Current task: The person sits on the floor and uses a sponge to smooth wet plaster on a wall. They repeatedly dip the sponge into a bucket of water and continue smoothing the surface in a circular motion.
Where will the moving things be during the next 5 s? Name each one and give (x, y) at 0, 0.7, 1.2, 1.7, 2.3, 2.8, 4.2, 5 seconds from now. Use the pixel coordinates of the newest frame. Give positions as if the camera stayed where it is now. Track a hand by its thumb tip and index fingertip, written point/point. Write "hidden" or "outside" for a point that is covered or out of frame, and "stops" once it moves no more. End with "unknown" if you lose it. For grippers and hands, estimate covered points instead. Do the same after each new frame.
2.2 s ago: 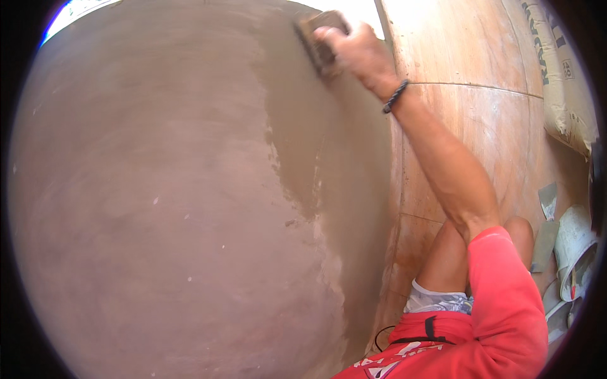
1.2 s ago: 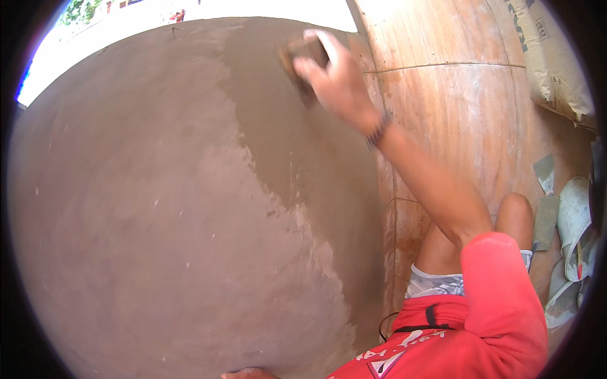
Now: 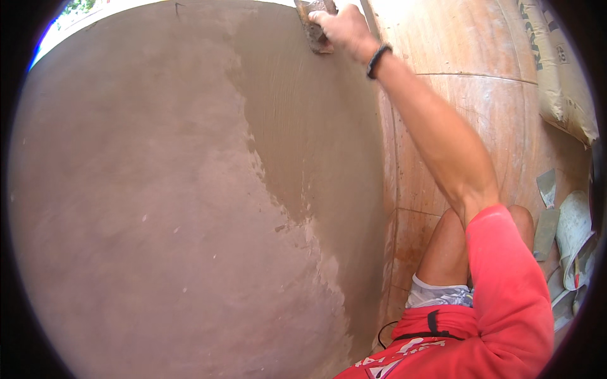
wooden-handled plastering float: (316, 21) (304, 235) (316, 246) (300, 245) (338, 216) (353, 75) (370, 101) (334, 192)
right hand: (321, 16)/(328, 24) (315, 229)/(306, 192) (324, 241)/(324, 208) (311, 254)/(304, 220) (341, 210)/(342, 188) (350, 77)/(357, 69) (354, 111)/(366, 94) (339, 178)/(344, 148)

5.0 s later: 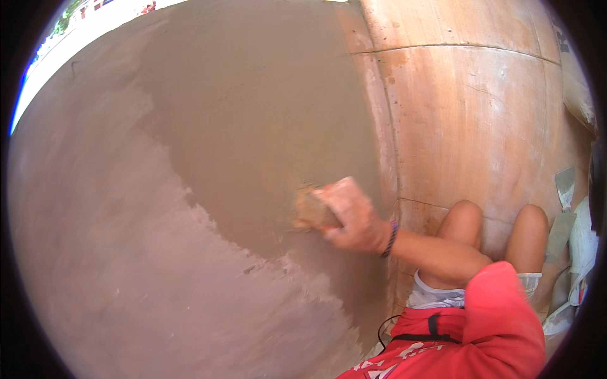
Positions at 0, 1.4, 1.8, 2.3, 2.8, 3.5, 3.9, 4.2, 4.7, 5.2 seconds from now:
wooden-handled plastering float: (314, 208) (266, 32) (316, 93) (286, 244) (313, 14) (313, 180) (310, 167) (279, 180) (323, 80) (307, 61)
right hand: (320, 190)/(323, 153) (267, 37)/(281, 7) (305, 115)/(319, 79) (306, 243)/(293, 219) (301, 12)/outside (315, 174)/(318, 135) (308, 164)/(316, 122) (287, 192)/(279, 148) (316, 80)/(330, 49) (299, 62)/(316, 29)

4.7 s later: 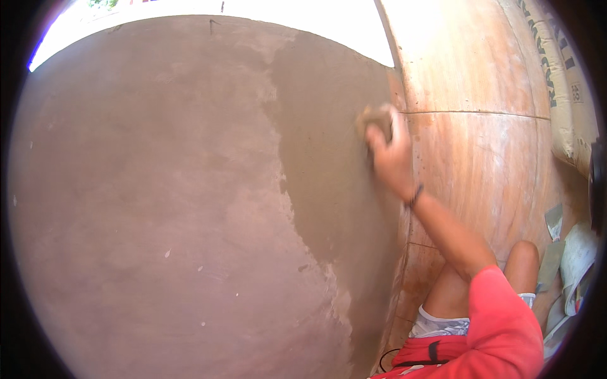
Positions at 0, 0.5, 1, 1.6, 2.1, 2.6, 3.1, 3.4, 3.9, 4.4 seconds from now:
wooden-handled plastering float: (375, 129) (367, 112) (379, 144) (341, 44) (340, 165) (355, 283) (540, 238) hidden hidden hidden
right hand: (371, 128)/(383, 107) (363, 111)/(377, 89) (371, 150)/(382, 124) (335, 40)/(342, 39) (349, 179)/(361, 148) (357, 295)/(356, 273) (541, 245)/(559, 213) unknown

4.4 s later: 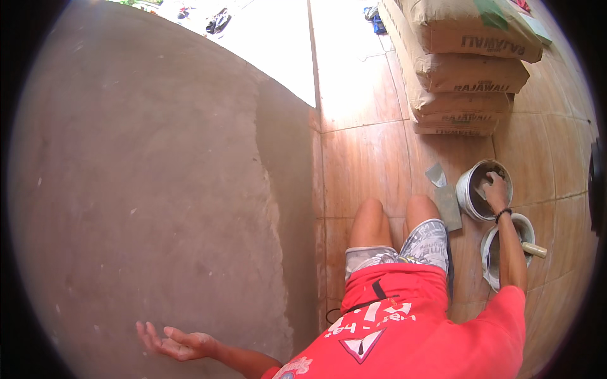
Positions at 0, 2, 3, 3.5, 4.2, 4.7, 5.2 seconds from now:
wooden-handled plastering float: (484, 184) (286, 156) (278, 170) (275, 181) (284, 204) (282, 174) (277, 151)
left hand: (164, 330)/(146, 320) (186, 269)/(151, 278) (187, 268)/(152, 276) (189, 264)/(153, 274) (188, 268)/(153, 275) (187, 268)/(152, 278) (180, 278)/(152, 280)
right hand: (487, 185)/(489, 175) (286, 160)/(292, 148) (281, 179)/(286, 164) (276, 194)/(280, 178) (286, 210)/(287, 191) (282, 183)/(285, 163) (278, 161)/(282, 144)

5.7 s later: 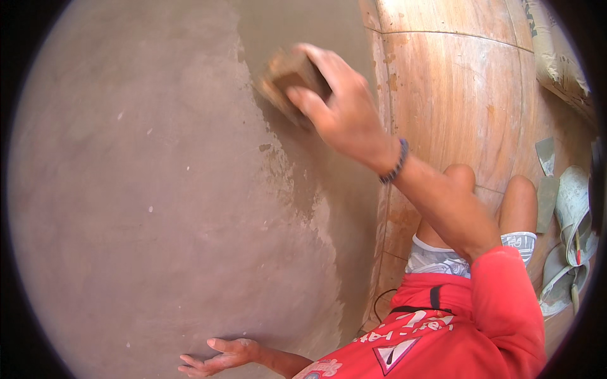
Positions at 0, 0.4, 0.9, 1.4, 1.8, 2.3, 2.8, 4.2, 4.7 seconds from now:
wooden-handled plastering float: (292, 83) (361, 141) (339, 219) (339, 217) (294, 120) (287, 100) (289, 129) (272, 198) (295, 208)
right hand: (302, 110)/(302, 64) (357, 149)/(360, 119) (346, 214)/(347, 185) (343, 218)/(339, 187) (303, 151)/(307, 106) (298, 115)/(307, 76) (296, 154)/(294, 114) (300, 201)/(280, 165) (312, 215)/(298, 176)

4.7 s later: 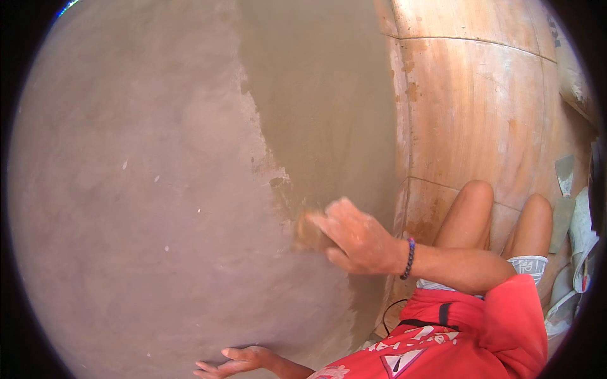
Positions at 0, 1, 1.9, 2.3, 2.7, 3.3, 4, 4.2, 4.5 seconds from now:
wooden-handled plastering float: (312, 230) (316, 145) (314, 213) (247, 123) outside (359, 150) (398, 83) (348, 143) (385, 172)
right hand: (329, 236)/(315, 200) (322, 180)/(314, 139) (333, 210)/(316, 177) (271, 143)/(254, 96) outside (370, 164)/(363, 130) (390, 98)/(391, 79) (352, 163)/(351, 137) (380, 185)/(385, 158)

